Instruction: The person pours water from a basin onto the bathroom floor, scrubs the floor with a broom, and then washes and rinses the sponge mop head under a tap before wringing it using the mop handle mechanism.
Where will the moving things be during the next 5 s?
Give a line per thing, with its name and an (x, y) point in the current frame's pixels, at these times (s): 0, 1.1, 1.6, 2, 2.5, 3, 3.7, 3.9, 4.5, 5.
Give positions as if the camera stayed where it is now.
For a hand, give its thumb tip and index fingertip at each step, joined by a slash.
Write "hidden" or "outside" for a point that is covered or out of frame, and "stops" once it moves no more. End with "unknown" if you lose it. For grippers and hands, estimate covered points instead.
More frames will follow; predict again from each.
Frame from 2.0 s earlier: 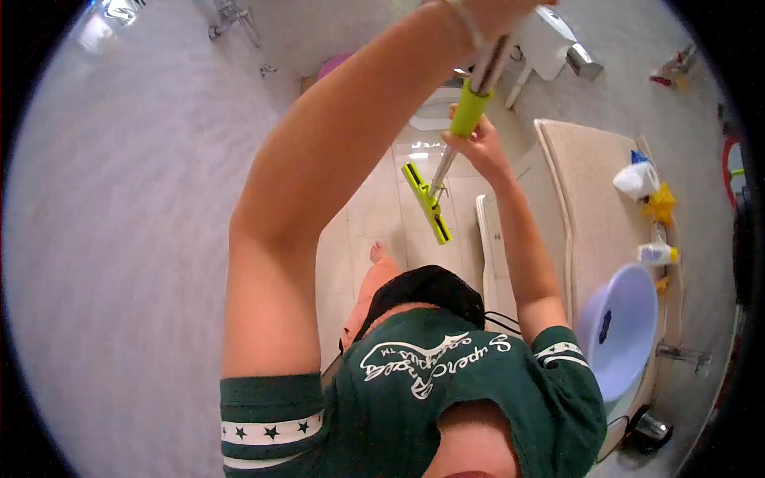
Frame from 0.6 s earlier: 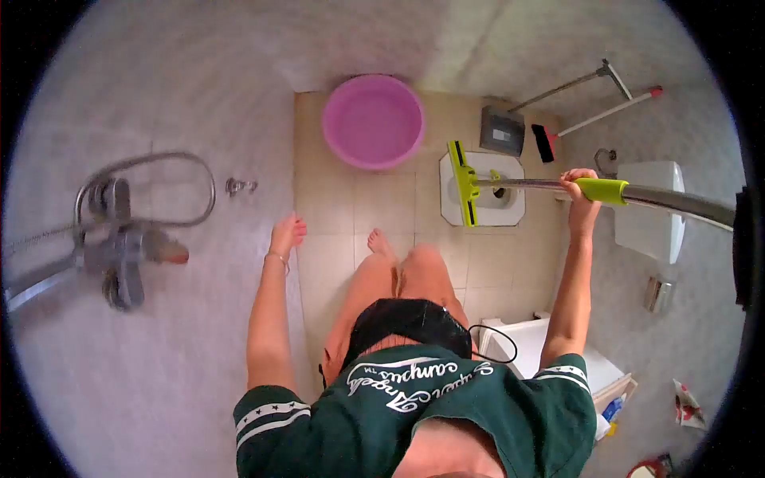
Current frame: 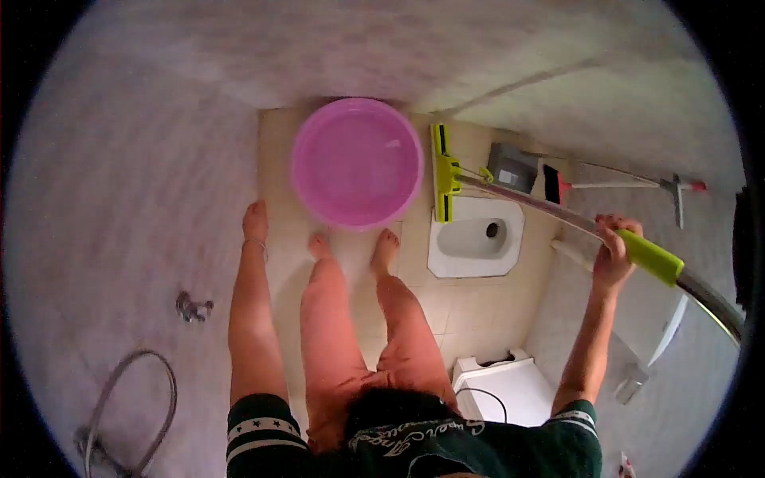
green sponge mop with metal handle: (556, 210) (511, 185) (514, 188) (542, 194) (518, 195) (516, 198) (534, 203) (563, 215) (603, 237) (592, 250)
pink plastic basin: (357, 163) (385, 165) (384, 169) (388, 161) (345, 181) (348, 178) (361, 187) (375, 179) (514, 182) (483, 188)
left hand: (260, 201)/(261, 204) (338, 195)/(331, 194) (324, 192)/(320, 190) (351, 179)/(343, 176) (288, 206)/(285, 202) (307, 212)/(305, 204) (316, 226)/(312, 221) (319, 205)/(315, 201) (457, 192)/(467, 162) (423, 206)/(450, 185)
right hand: (610, 232)/(617, 226) (600, 220)/(601, 213) (613, 221)/(617, 224) (592, 224)/(605, 227) (588, 224)/(595, 217) (598, 235)/(605, 224) (588, 239)/(601, 232) (598, 240)/(608, 237) (601, 236)/(610, 230) (612, 261)/(623, 254)

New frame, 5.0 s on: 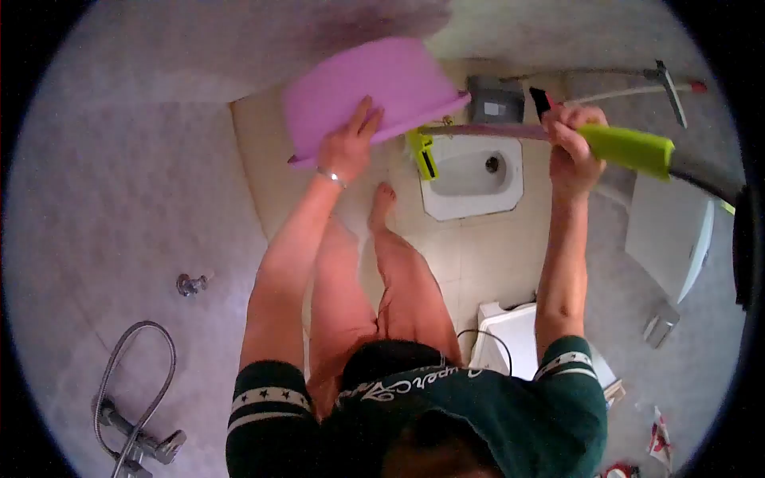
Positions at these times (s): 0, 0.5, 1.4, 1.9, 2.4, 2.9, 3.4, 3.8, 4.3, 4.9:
green sponge mop with metal handle: (526, 131) (533, 125) (499, 84) (463, 85) (463, 72) (436, 105) (410, 118) (371, 117) (321, 193) (302, 249)
pink plastic basin: (373, 98) (335, 131) (333, 320) (367, 342) (359, 342) (363, 355) (359, 357) (346, 372) (362, 390) (362, 390)
left hand: (357, 144)/(377, 117) (306, 185)/(314, 161) (319, 372)/(319, 374) (375, 389)/(377, 381) (363, 369)/(364, 364) (371, 376)/(370, 370) (365, 373)/(369, 365) (327, 388)/(325, 383) (352, 471)/(346, 475) (365, 475)/(334, 476)
right hand: (556, 138)/(572, 129) (523, 147)/(536, 146) (479, 167)/(488, 165) (426, 196)/(424, 197) (496, 82)/(476, 70) (427, 110)/(421, 89) (360, 132)/(357, 114) (286, 221)/(286, 211) (317, 331)/(306, 321) (354, 366)/(342, 363)

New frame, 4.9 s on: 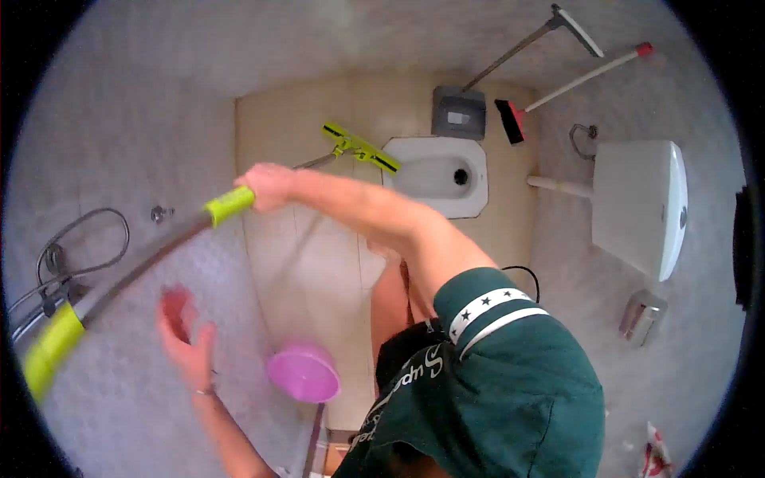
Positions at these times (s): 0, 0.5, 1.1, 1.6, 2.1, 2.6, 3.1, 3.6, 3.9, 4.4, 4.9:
green sponge mop with metal handle: (269, 182) (309, 110) (301, 54) (370, 27) stops
pink and white broom: (580, 81) (580, 81) (580, 81) (576, 92) (578, 122) (317, 274) (288, 290) (264, 311) (259, 312) (307, 353) (330, 398)
left hand: (203, 323)/(168, 291) outside/(206, 4) outside (287, 166)/(249, 158) (429, 399)/(429, 398) (435, 402)/(436, 396) (541, 284)/(541, 277) (446, 199)/(448, 186) (416, 220)/(417, 206) (412, 250)/(411, 235) (329, 274)/(327, 254)
right hand: (254, 203)/(245, 199) (352, 148)/(341, 112) (605, 96)/(597, 81) (596, 79)/(592, 74) (622, 122)/(617, 115) (325, 281)/(311, 280) (286, 298)/(279, 307) (252, 320)/(256, 328) (260, 327)/(261, 330) (291, 367)/(300, 373) (329, 407)/(333, 410)

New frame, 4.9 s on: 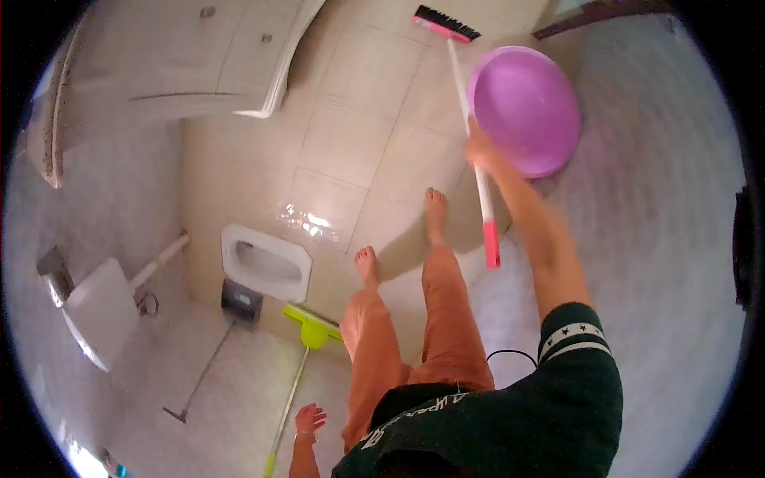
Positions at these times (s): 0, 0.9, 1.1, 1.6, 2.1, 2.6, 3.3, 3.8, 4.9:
pink and white broom: (469, 125) (388, 229) (356, 316) (469, 329) (373, 363) (406, 305) (266, 278) (258, 313) (206, 258)
left hand: (312, 405)/(313, 403) (345, 410)/(348, 407) (322, 421)/(324, 417) (312, 413)/(313, 410) (319, 423)/(319, 420) (319, 420)/(321, 417) (299, 414)/(304, 412) (300, 409)/(305, 406) (317, 403)/(323, 399)
right hand: (469, 144)/(473, 117) (401, 257)/(388, 228) (364, 331)/(356, 305) (458, 362)/(471, 340) (379, 381)/(374, 363) (397, 331)/(405, 307) (271, 311)/(265, 284) (254, 341)/(252, 317) (207, 278)/(200, 256)

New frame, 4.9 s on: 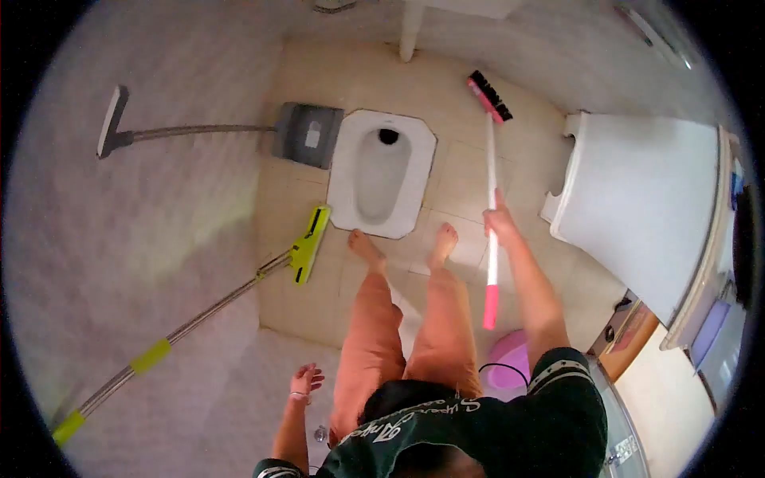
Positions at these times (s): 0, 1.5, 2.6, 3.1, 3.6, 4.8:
pink and white broom: (493, 197) (548, 210) (432, 324) (534, 267) (458, 335) (409, 356)
left hand: (312, 368)/(315, 365) (347, 378)/(349, 378) (293, 401)/(293, 400) (310, 413)/(309, 411) (333, 416)/(332, 413) (293, 411)/(293, 407)
right hand: (486, 216)/(497, 190) (552, 243)/(555, 220) (430, 349)/(442, 331) (530, 281)/(541, 268) (465, 361)/(471, 343) (408, 388)/(412, 367)

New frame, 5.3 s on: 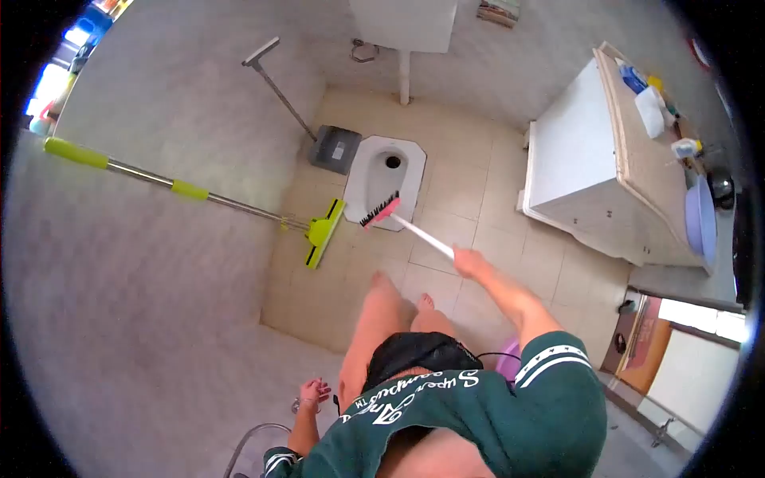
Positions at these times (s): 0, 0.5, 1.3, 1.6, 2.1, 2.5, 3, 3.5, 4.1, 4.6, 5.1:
green sponge mop with metal handle: (233, 203) (233, 203) (233, 203) (233, 203) (233, 203) (240, 207) (340, 275) (342, 272) (342, 302) (346, 317) (359, 300)
pink and white broom: (442, 246) (445, 106) (356, 52) (330, 54) (333, 48) stops
left hand: (319, 379)/(321, 380) (338, 321)/(342, 324) (439, 270)/(443, 274) (494, 250)/(500, 253) (244, 201)/(237, 197) (233, 208)/(229, 212) (350, 267)/(352, 274) (344, 266)/(348, 275) (356, 335)/(356, 338) (340, 343)/(348, 345) (365, 313)/(366, 319)
right hand: (457, 259)/(453, 249) (428, 89)/(431, 90) (336, 31)/(336, 30) (314, 37)/(310, 38) (361, 94)/(353, 97) (440, 122)/(434, 121) (428, 154)/(425, 154) (404, 179)/(405, 176) (306, 241)/(318, 242) (324, 245)/(327, 235) (344, 239)/(356, 232)

